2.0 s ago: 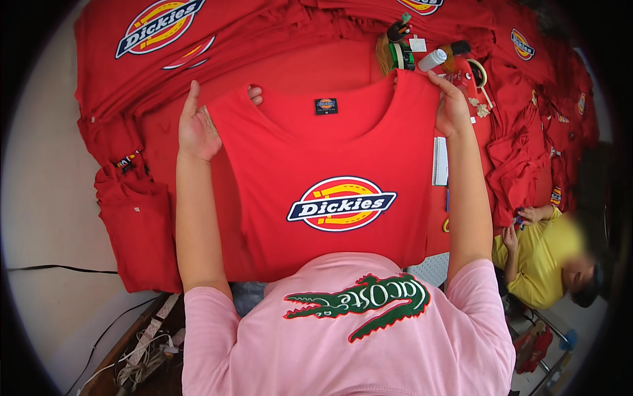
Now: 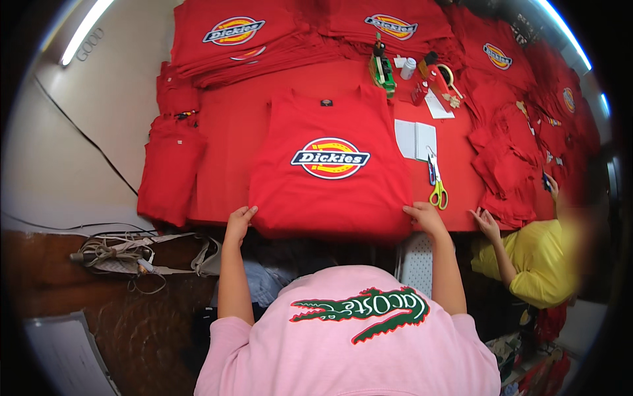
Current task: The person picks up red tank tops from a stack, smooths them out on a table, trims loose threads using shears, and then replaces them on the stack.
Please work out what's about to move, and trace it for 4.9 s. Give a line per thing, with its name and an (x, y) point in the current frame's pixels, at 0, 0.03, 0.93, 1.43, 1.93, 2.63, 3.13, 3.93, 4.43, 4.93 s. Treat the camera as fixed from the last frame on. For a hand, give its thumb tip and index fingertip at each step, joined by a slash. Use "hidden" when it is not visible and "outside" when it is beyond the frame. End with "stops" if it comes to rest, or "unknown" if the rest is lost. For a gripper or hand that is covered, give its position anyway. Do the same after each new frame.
red Dickies tank top: (330, 166) (330, 166) (256, 93) outside (233, 28) stops
red Dickies tank top: hidden hidden (344, 185) (344, 185) (344, 185) (340, 188) (335, 219) (336, 211) (338, 204) (333, 201)
left hand: (256, 208)/(258, 211) (255, 208)/(256, 211) (159, 87)/(167, 92) (129, 42)/(134, 39) (256, 179)/(258, 175) (271, 166)/(268, 166) (265, 222)/(263, 223) (270, 158)/(285, 159) (271, 165)/(273, 169) (249, 150)/(261, 149)
right hand: (404, 210)/(405, 215) (406, 209)/(407, 215) (413, 14)/(402, 13) outside (405, 165)/(407, 158) (406, 180)/(412, 183) (412, 243)/(414, 243) (391, 161)/(383, 163) (407, 149)/(397, 147) (419, 147)/(410, 140)

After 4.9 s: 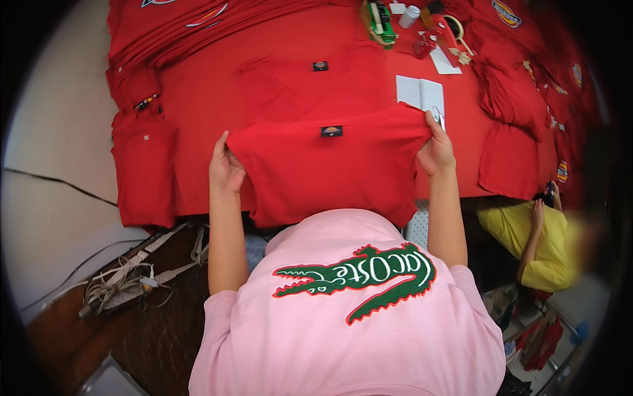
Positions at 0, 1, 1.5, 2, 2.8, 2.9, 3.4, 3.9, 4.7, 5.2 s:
red Dickies tank top: (331, 173) (332, 185) (333, 187) (330, 170) (328, 206) (323, 179) (325, 103) (312, 108) (317, 106) (338, 102)
left hand: (226, 132)/(240, 128) (254, 219)/(257, 213) (275, 223)/(279, 220) (250, 178)/(245, 166) (209, 252)/(213, 237) (175, 217)/(177, 205) (249, 122)/(246, 109) (233, 192)/(227, 181) (323, 179)/(316, 162) (275, 166)/(262, 150)
right hand: (429, 114)/(418, 103) (399, 207)/(398, 202) (397, 213)/(395, 210) (423, 154)/(422, 148) (488, 210)/(472, 189) (512, 170)/(498, 144) (402, 122)/(401, 111) (394, 173)/(394, 159) (355, 171)/(354, 166) (450, 142)/(450, 142)

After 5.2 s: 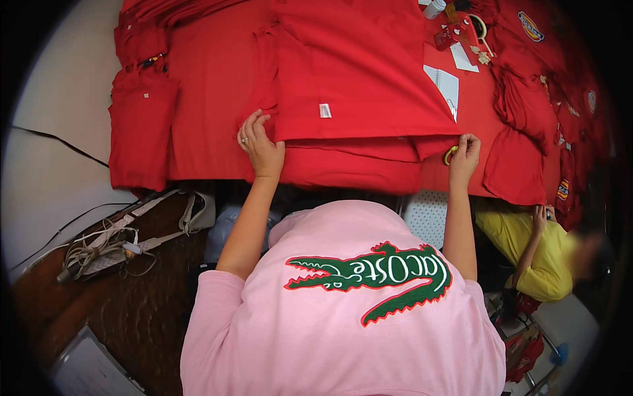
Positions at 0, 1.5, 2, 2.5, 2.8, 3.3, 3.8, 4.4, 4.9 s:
red Dickies tank top: (351, 79) (353, 85) (355, 83) (355, 84) (354, 81) (357, 72) (354, 58) (363, 99) (332, 140)
small blue thread snips: hidden (449, 115) (450, 119) (337, 140) (338, 139) (458, 135) (448, 145) stops
left hand: (277, 135)/(266, 117) (318, 148)/(314, 147) (321, 144)/(318, 144) (323, 147)/(319, 147) (322, 147)/(319, 147) (347, 156)/(347, 144) (353, 141)/(354, 113) (338, 70)/(371, 75) (303, 128)/(304, 107)
right hand: (460, 136)/(460, 136) (449, 120)/(451, 110) (441, 127)/(446, 125) (339, 146)/(340, 136) (338, 143)/(341, 135) (452, 135)/(460, 128) (403, 125)/(403, 114) (403, 128)/(473, 44) (419, 103)/(367, 91)

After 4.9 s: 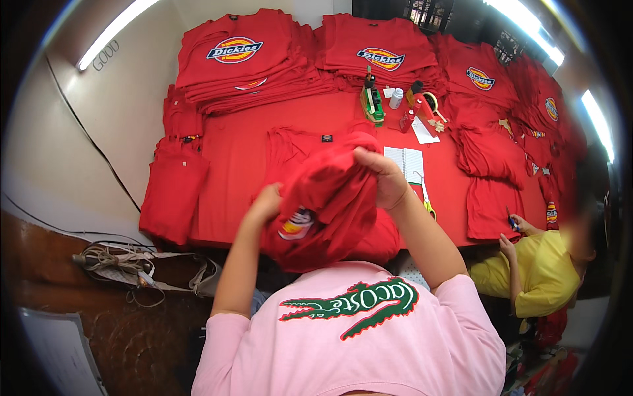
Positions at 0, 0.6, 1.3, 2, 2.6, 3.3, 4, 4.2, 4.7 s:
red Dickies tank top: (321, 208) (329, 190) (325, 114) (334, 101) (321, 199) (319, 209) (326, 202) stops
left hand: (300, 198)/(301, 185) (230, 182)/(237, 183) (128, 176)/(117, 171) (201, 158)/(173, 147) (274, 272)/(262, 265) (267, 284)/(258, 271) (269, 309)/(270, 306) (286, 252)/(287, 241) (294, 210)/(285, 189)
right hand: (359, 158)/(331, 158) (431, 179)/(425, 178) (527, 148)/(524, 139) (478, 129)/(494, 111) (397, 254)/(400, 252) (412, 255)/(410, 248) (398, 289)/(400, 287) (368, 235)/(370, 224) (378, 191)/(380, 177)

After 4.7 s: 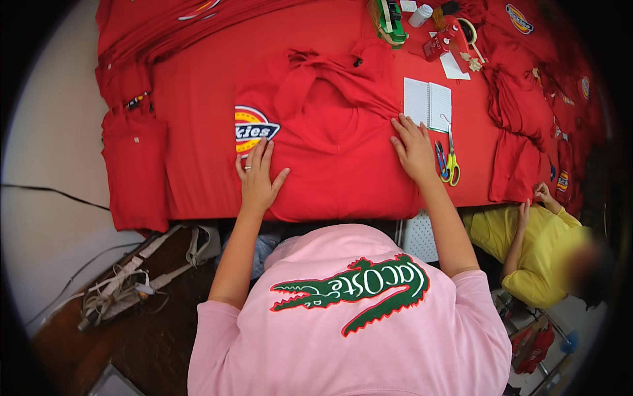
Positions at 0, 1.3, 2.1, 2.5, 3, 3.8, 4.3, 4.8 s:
red Dickies tank top: (331, 148) (331, 148) (331, 148) (331, 148) (331, 148) (322, 121) (323, 125) (323, 145)

